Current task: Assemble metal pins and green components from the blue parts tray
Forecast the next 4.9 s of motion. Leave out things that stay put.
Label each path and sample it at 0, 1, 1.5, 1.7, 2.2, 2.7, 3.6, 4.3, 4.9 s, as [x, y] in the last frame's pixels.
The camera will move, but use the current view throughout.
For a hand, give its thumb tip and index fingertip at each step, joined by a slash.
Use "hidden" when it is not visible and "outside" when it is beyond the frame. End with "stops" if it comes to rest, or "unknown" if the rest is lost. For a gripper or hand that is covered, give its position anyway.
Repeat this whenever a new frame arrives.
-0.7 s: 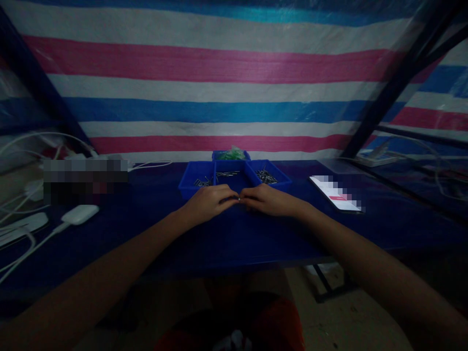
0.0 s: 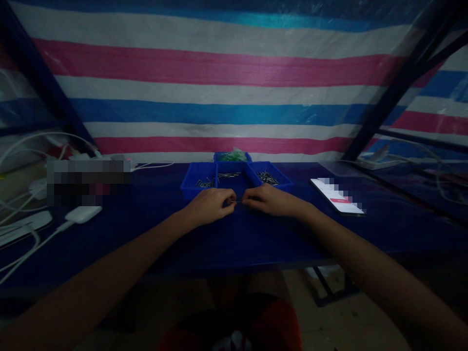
left hand: [233, 205]/[235, 203] [227, 211]/[226, 207] [131, 161]/[117, 155] [120, 168]/[109, 159] [115, 167]/[108, 151] [228, 219]/[225, 216] [241, 215]/[239, 213] [240, 214]/[240, 211] [239, 205]/[242, 203]
right hand: [245, 204]/[244, 207] [248, 207]/[246, 207] [249, 213]/[249, 215] [249, 213]/[250, 216] [249, 213]/[250, 216] [248, 212]/[250, 214] [249, 212]/[248, 215] [248, 210]/[247, 214] [248, 206]/[246, 209]

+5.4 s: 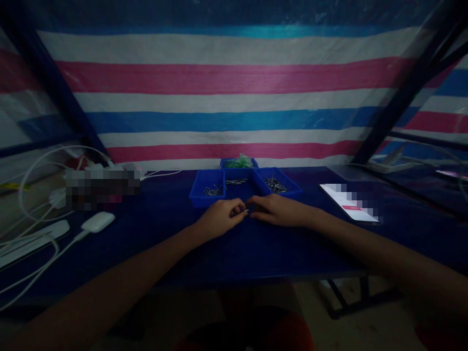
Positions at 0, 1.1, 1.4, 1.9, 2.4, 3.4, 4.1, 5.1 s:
left hand: [246, 214]/[245, 212] [241, 215]/[235, 219] [240, 215]/[237, 218] [239, 213]/[235, 216] [240, 214]/[236, 218] [242, 211]/[239, 214] [246, 216]/[245, 213] [242, 215]/[242, 212]
right hand: [253, 216]/[247, 209] [255, 211]/[254, 212] stops

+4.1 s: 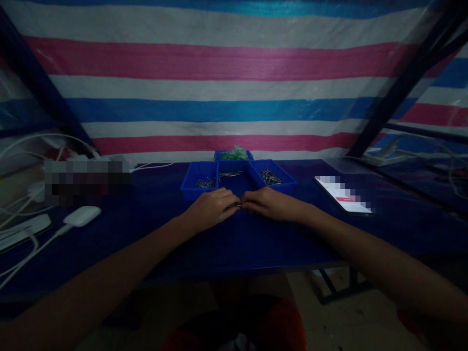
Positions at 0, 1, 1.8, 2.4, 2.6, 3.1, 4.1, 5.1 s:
left hand: [239, 208]/[238, 206] [235, 207]/[236, 205] [235, 205]/[231, 206] [234, 205]/[234, 205] [236, 207]/[236, 205] [235, 204]/[229, 204] [217, 179]/[210, 184] [229, 205]/[222, 208]
right hand: [245, 207]/[246, 211] [249, 205]/[247, 207] [250, 203]/[248, 204] [251, 200]/[246, 201] [250, 200]/[246, 200] [253, 204]/[249, 206] [245, 203]/[240, 200] [236, 201]/[235, 200]

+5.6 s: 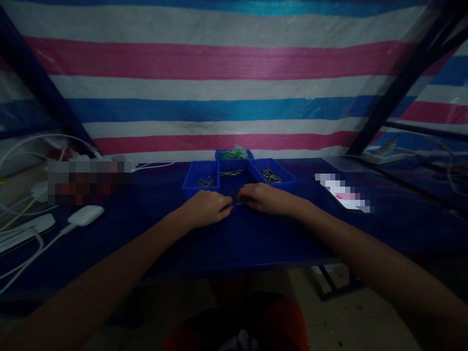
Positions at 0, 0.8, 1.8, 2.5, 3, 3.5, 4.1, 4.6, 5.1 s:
left hand: [231, 208]/[225, 209] [232, 209]/[227, 209] [224, 201]/[215, 203] [230, 206]/[226, 206] [233, 207]/[229, 205] [235, 205]/[234, 203] [234, 208]/[234, 208] [235, 211]/[230, 213] [232, 212]/[231, 212]

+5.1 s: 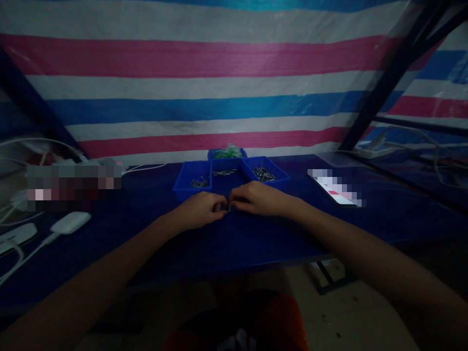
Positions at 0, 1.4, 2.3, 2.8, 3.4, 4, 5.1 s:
left hand: [225, 212]/[224, 212] [232, 222]/[236, 213] [224, 237]/[235, 212] [205, 261]/[234, 215] [211, 211]/[220, 206] [212, 203]/[212, 215] [216, 217]/[220, 219]

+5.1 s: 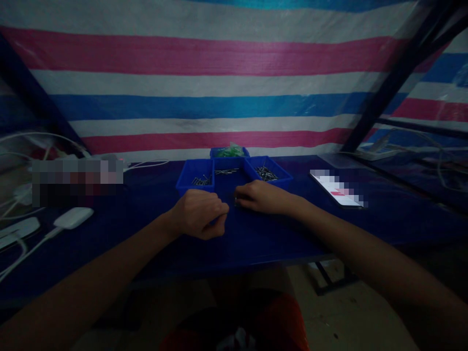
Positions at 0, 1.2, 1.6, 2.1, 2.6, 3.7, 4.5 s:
left hand: [220, 215]/[223, 217] [227, 216]/[229, 218] [231, 207]/[225, 209] [231, 201]/[228, 201] [231, 202]/[234, 196] [231, 197]/[228, 210] [228, 216]/[229, 218]
right hand: [239, 203]/[239, 204] [240, 202]/[237, 203] [238, 200]/[233, 201] [242, 198]/[241, 201] [241, 201]/[241, 205] [265, 166]/[265, 169] [243, 182]/[241, 181]

